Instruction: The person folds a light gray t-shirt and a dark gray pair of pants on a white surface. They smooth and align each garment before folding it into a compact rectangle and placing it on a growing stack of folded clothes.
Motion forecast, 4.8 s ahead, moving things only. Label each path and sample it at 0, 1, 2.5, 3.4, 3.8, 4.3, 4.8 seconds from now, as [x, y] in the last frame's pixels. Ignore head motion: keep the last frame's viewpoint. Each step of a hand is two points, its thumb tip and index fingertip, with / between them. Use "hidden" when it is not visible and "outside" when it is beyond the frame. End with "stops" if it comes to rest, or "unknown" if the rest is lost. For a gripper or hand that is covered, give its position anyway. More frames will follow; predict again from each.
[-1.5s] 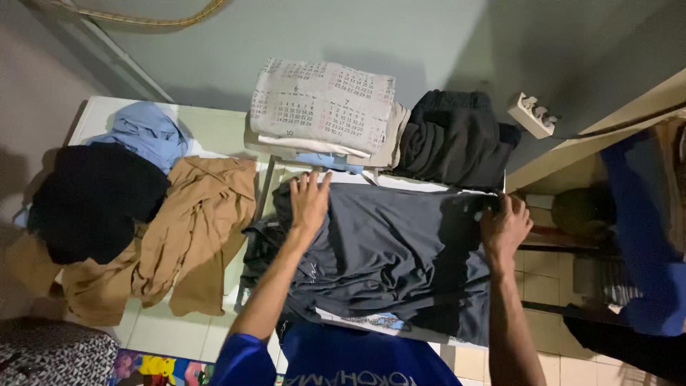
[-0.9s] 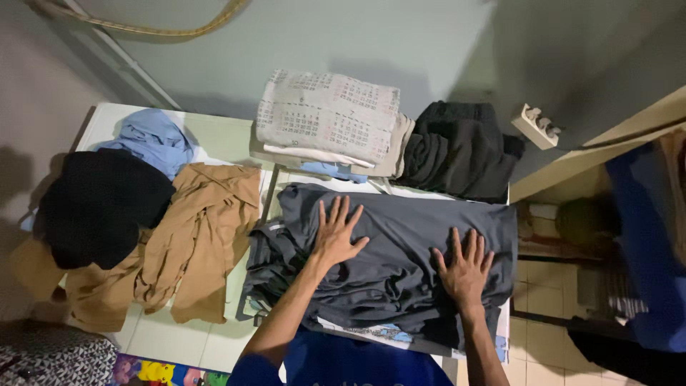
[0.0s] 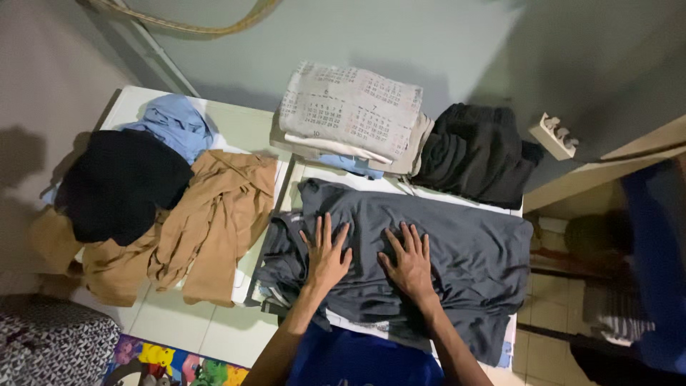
dark gray t-shirt: [402, 268] [407, 263] [404, 257] [399, 255] [392, 256] [399, 261] [397, 265]
left hand: [350, 250]/[346, 223] [317, 199]/[309, 190] [309, 214]/[301, 196] [376, 217]/[368, 193] [350, 192]/[353, 170] [333, 174]/[330, 174] [321, 182]/[318, 181]
right hand: [381, 255]/[389, 230] [337, 182]/[338, 174] [342, 222]/[345, 194] [417, 218]/[424, 202] [488, 226]/[498, 207] [503, 223]/[511, 220] [542, 233]/[544, 231]

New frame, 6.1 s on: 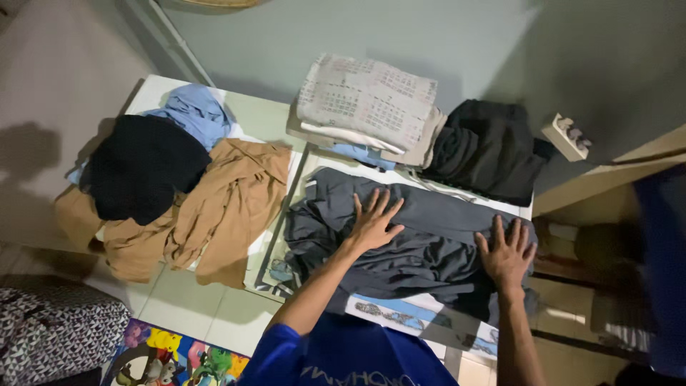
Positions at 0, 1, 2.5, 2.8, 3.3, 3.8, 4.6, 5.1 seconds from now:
dark gray t-shirt: [413, 242] [411, 246] [414, 249] [414, 250] [408, 244] [408, 245] [405, 252] [394, 241]
left hand: [402, 227]/[402, 200] [313, 209]/[307, 186] [334, 197]/[320, 173] [323, 184]/[317, 180] [347, 194]/[339, 158] [339, 173]/[339, 162] [364, 245]/[363, 229] [354, 243]/[342, 214]
right hand: [476, 236]/[499, 216] [332, 225]/[338, 201] [380, 175]/[383, 173] [397, 170]/[400, 169] [370, 169]/[375, 163] [369, 173]/[372, 166] [404, 249]/[404, 242] [408, 269]/[420, 241]

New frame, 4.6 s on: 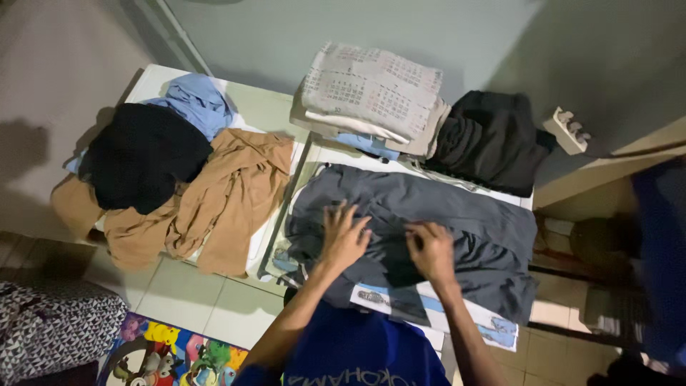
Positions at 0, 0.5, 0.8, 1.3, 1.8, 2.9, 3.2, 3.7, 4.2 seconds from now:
dark gray t-shirt: [409, 238] [398, 229] [385, 223] [379, 218] [382, 221] [384, 225] [381, 227] [382, 226] [386, 223]
left hand: [369, 232]/[368, 216] [359, 230]/[346, 203] [340, 221]/[330, 196] [365, 271]/[371, 244] [365, 260]/[363, 258] [382, 229]/[377, 210] [377, 241]/[377, 206] [379, 245]/[385, 236] [383, 266]/[391, 236]
right hand: [409, 235]/[409, 228] [411, 256]/[423, 229] [397, 252]/[409, 222] [442, 271]/[448, 264] [456, 280]/[461, 265] [437, 261]/[456, 233] [437, 264]/[460, 232] [448, 259]/[465, 236] [446, 299]/[454, 287]

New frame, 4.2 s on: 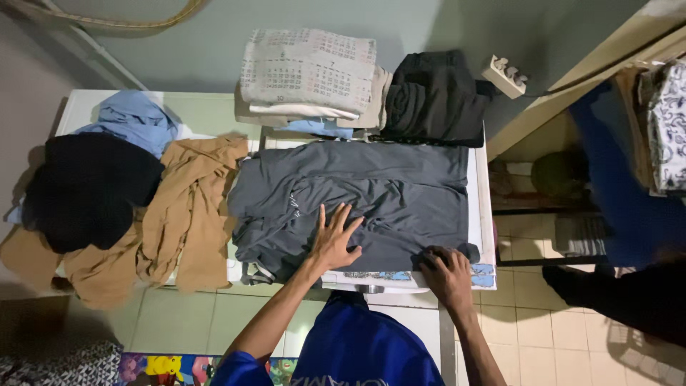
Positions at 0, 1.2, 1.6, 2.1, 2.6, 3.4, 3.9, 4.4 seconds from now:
dark gray t-shirt: [352, 208] [350, 216] [350, 218] [349, 215] [347, 214] [358, 221] stops
left hand: [358, 249]/[360, 219] [398, 227]/[402, 214] [344, 240]/[338, 208] [346, 255]/[338, 213] [342, 200]/[339, 178] [349, 210]/[346, 187] [281, 164]/[283, 153] [268, 161]/[265, 155]
right hand: [423, 267]/[427, 253] [425, 239]/[426, 230] [407, 245]/[424, 209] [410, 243]/[428, 211] [408, 206]/[420, 179] [418, 206]/[434, 182] [343, 178]/[340, 162] [354, 156]/[358, 151]

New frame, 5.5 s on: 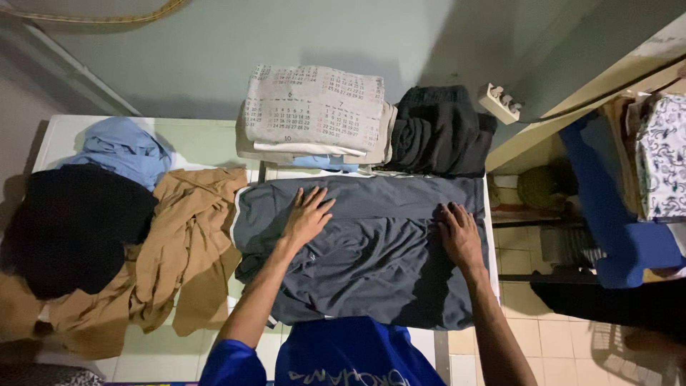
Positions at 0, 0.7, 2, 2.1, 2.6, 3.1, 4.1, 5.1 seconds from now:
dark gray t-shirt: [361, 250] [368, 252] [369, 252] [369, 252] [371, 255] [369, 252] [373, 254] [380, 251]
left hand: [330, 217]/[332, 201] [312, 209]/[314, 200] [310, 206]/[313, 196] [304, 207]/[315, 195] [319, 244]/[318, 230] [342, 192]/[340, 179] [371, 220]/[371, 197] [378, 224]/[373, 197]
right hand: [440, 225]/[444, 207] [470, 219]/[467, 210] [479, 206]/[478, 204] [484, 205]/[482, 204] [472, 242]/[477, 240] [454, 190]/[458, 181] [424, 218]/[437, 198] [429, 218]/[456, 194]

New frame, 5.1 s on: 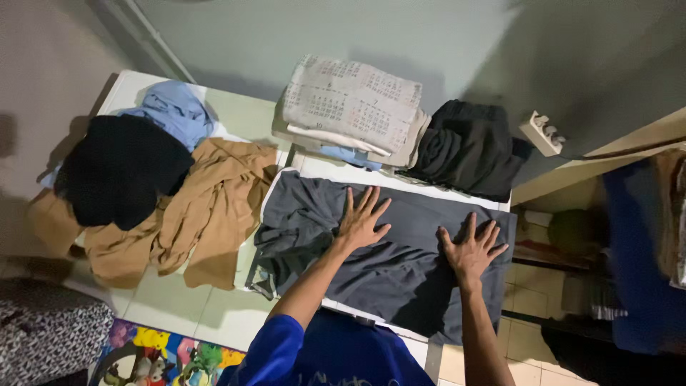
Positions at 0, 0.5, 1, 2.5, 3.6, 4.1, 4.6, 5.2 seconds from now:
dark gray t-shirt: [384, 253] [386, 255] [374, 253] [357, 239] stops
left hand: [388, 226]/[389, 199] [337, 229]/[341, 223] [281, 199]/[281, 187] [277, 207]/[275, 206] [252, 220]/[260, 208] [268, 182]/[266, 188] [267, 186]/[262, 164] [263, 189]/[262, 168]
right hand: [441, 231]/[475, 214] [382, 235]/[379, 228] [296, 217]/[296, 205] [286, 220]/[289, 201] [315, 233]/[313, 222] [322, 185]/[334, 192] [319, 194]/[335, 189] [323, 198]/[332, 195]

